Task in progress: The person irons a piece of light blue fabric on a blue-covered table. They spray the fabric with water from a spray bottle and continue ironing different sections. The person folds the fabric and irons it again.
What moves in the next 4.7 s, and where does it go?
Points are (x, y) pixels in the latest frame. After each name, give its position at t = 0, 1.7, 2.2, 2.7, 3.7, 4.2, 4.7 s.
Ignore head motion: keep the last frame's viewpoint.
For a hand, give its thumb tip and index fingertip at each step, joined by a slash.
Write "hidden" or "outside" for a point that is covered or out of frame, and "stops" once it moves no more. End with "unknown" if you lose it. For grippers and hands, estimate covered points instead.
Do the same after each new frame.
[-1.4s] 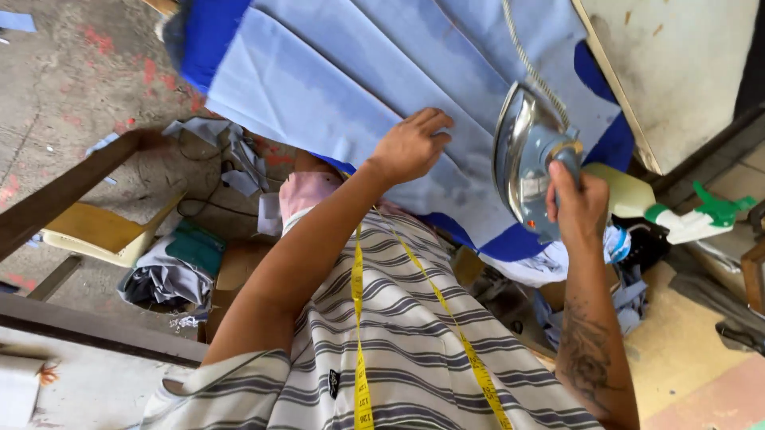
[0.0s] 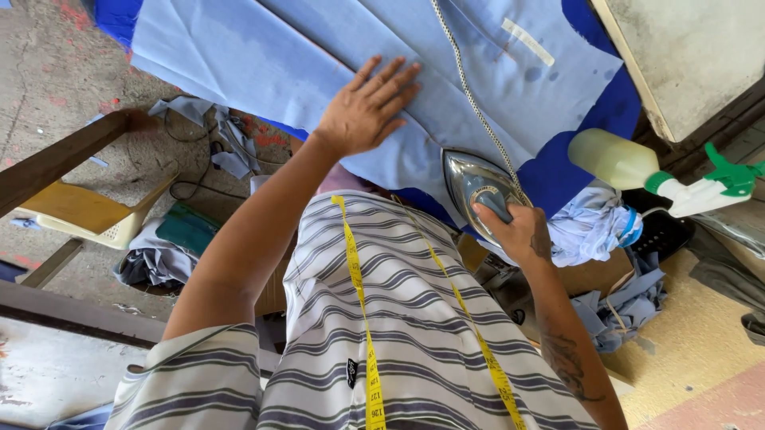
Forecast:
steel and blue-grey clothes iron: (482, 195) (300, 43) outside outside outside outside outside
right hand: (475, 205)/(494, 229) (283, 64)/(336, 96) (223, 19)/(284, 55) outside/(263, 34) (224, 22)/(272, 53) outside/(261, 32) outside/(218, 4)

